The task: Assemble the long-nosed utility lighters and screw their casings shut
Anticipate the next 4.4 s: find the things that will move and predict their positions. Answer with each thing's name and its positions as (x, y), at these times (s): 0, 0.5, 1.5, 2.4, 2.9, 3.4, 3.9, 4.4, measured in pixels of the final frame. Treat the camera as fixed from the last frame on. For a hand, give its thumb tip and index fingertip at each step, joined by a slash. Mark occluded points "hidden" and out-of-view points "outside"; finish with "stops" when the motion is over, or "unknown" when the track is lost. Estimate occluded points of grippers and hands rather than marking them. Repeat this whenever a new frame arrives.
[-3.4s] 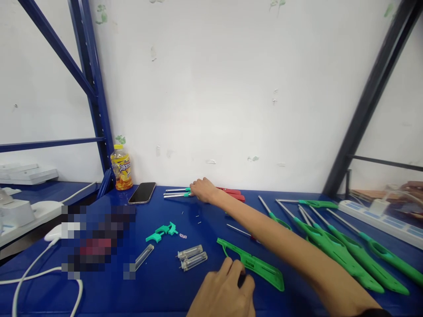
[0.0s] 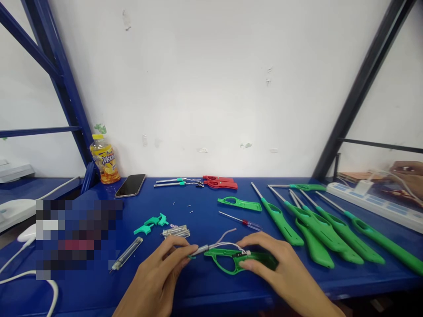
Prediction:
left hand: (183, 256)/(200, 247) (183, 256)/(202, 251) (193, 262)/(210, 252) (196, 261)/(208, 264) (213, 261)/(222, 252) (215, 253)/(227, 259) (212, 251)/(226, 261) (213, 252)/(228, 258)
right hand: (239, 261)/(236, 251) (239, 261)/(239, 262) (240, 263)/(239, 267) (241, 264)/(239, 266) (241, 264)/(241, 265) (243, 261)/(240, 265) (243, 263)/(239, 262) (243, 269)/(241, 269)

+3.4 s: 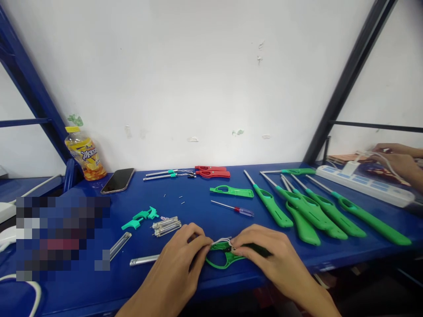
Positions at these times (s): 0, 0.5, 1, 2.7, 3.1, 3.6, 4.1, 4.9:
teal plastic trigger: (131, 225) (131, 225) (131, 225) (157, 226) (217, 253) (222, 256) stops
left hand: (206, 242)/(218, 246) (202, 241)/(218, 249) (204, 242)/(220, 245) (151, 226)/(159, 222) (196, 251)/(215, 250) (206, 249)/(219, 253) (207, 250)/(219, 254) (200, 248)/(220, 243)
right hand: (234, 248)/(230, 251) (234, 249)/(229, 248) (233, 254)/(232, 255) (232, 250)/(234, 256) (231, 250)/(233, 257) (230, 257)/(234, 260) (230, 253)/(236, 259) (233, 257)/(233, 259)

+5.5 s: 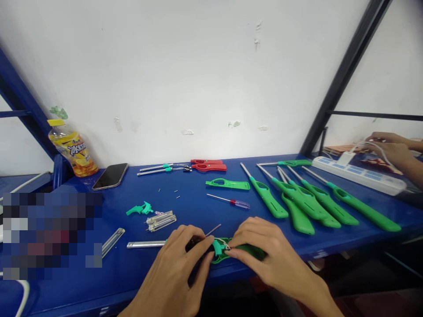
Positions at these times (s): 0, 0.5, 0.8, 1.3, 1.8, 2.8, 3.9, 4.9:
left hand: (205, 248)/(218, 239) (210, 253)/(220, 240) (208, 252)/(219, 242) (208, 251)/(219, 242) (209, 252)/(219, 243) (186, 241)/(197, 237) (190, 241)/(206, 235) (201, 238)/(212, 244)
right hand: (227, 251)/(229, 254) (228, 252)/(231, 257) (227, 251)/(232, 254) (228, 250)/(231, 256) (229, 252)/(231, 257) (230, 244)/(232, 248) (214, 229)/(208, 235) (218, 226)/(210, 230)

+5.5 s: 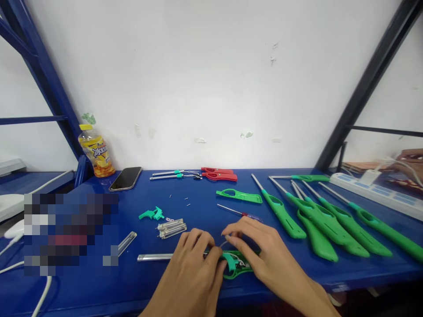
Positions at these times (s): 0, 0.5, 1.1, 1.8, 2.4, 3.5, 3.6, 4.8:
clear lighter fuel tank: (173, 232) (175, 230) (195, 225) (210, 207) (210, 211) (203, 213) (203, 213) (199, 219)
left hand: (217, 259)/(223, 264) (169, 223)/(176, 230) (186, 225)/(190, 229) (163, 230)/(167, 235) (165, 229)/(169, 237) (180, 203)/(188, 206) (181, 203)/(189, 207) (177, 203)/(186, 209)
right hand: (231, 235)/(223, 240) (223, 211)/(216, 204) (195, 231)/(190, 219) (208, 208)/(204, 209) (209, 216)/(209, 216) (199, 224)/(201, 222) (197, 225)/(200, 224) (192, 234)/(197, 229)

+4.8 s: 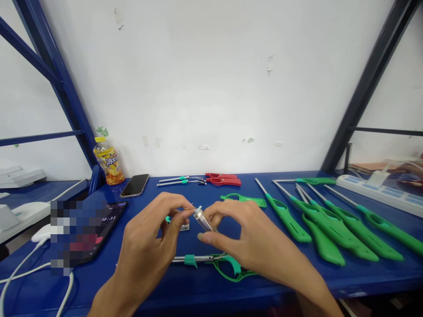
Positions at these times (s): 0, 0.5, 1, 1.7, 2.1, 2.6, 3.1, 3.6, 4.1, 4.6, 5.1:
clear lighter fuel tank: (204, 221) (201, 221) (204, 218) (254, 237) (253, 238) (254, 243) stops
left hand: (184, 207)/(192, 212) (181, 208)/(190, 214) (186, 207)/(194, 210) (229, 249)/(237, 230) (231, 243)/(240, 250) (234, 244)/(242, 250) stops
right hand: (198, 236)/(202, 231) (196, 238)/(202, 241) (202, 226)/(202, 229) (254, 239)/(246, 243) (256, 237)/(250, 246) (256, 239)/(251, 248) (255, 240)/(251, 249) (253, 241)/(248, 252) (253, 243)/(247, 249) (253, 246)/(246, 250) (253, 247)/(246, 252)

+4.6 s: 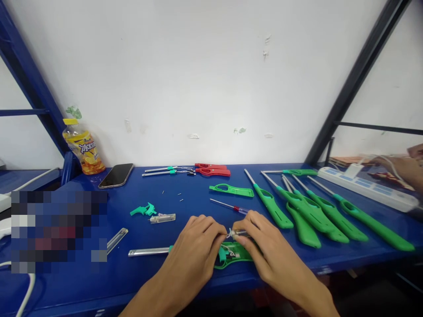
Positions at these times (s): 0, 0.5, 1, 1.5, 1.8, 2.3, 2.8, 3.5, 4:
left hand: (221, 234)/(227, 241) (222, 234)/(228, 240) (220, 230)/(225, 236) (221, 230)/(226, 238) (221, 232)/(228, 240) (209, 238)/(218, 239) (206, 240)/(214, 252) (207, 244)/(212, 254) (205, 243)/(210, 252)

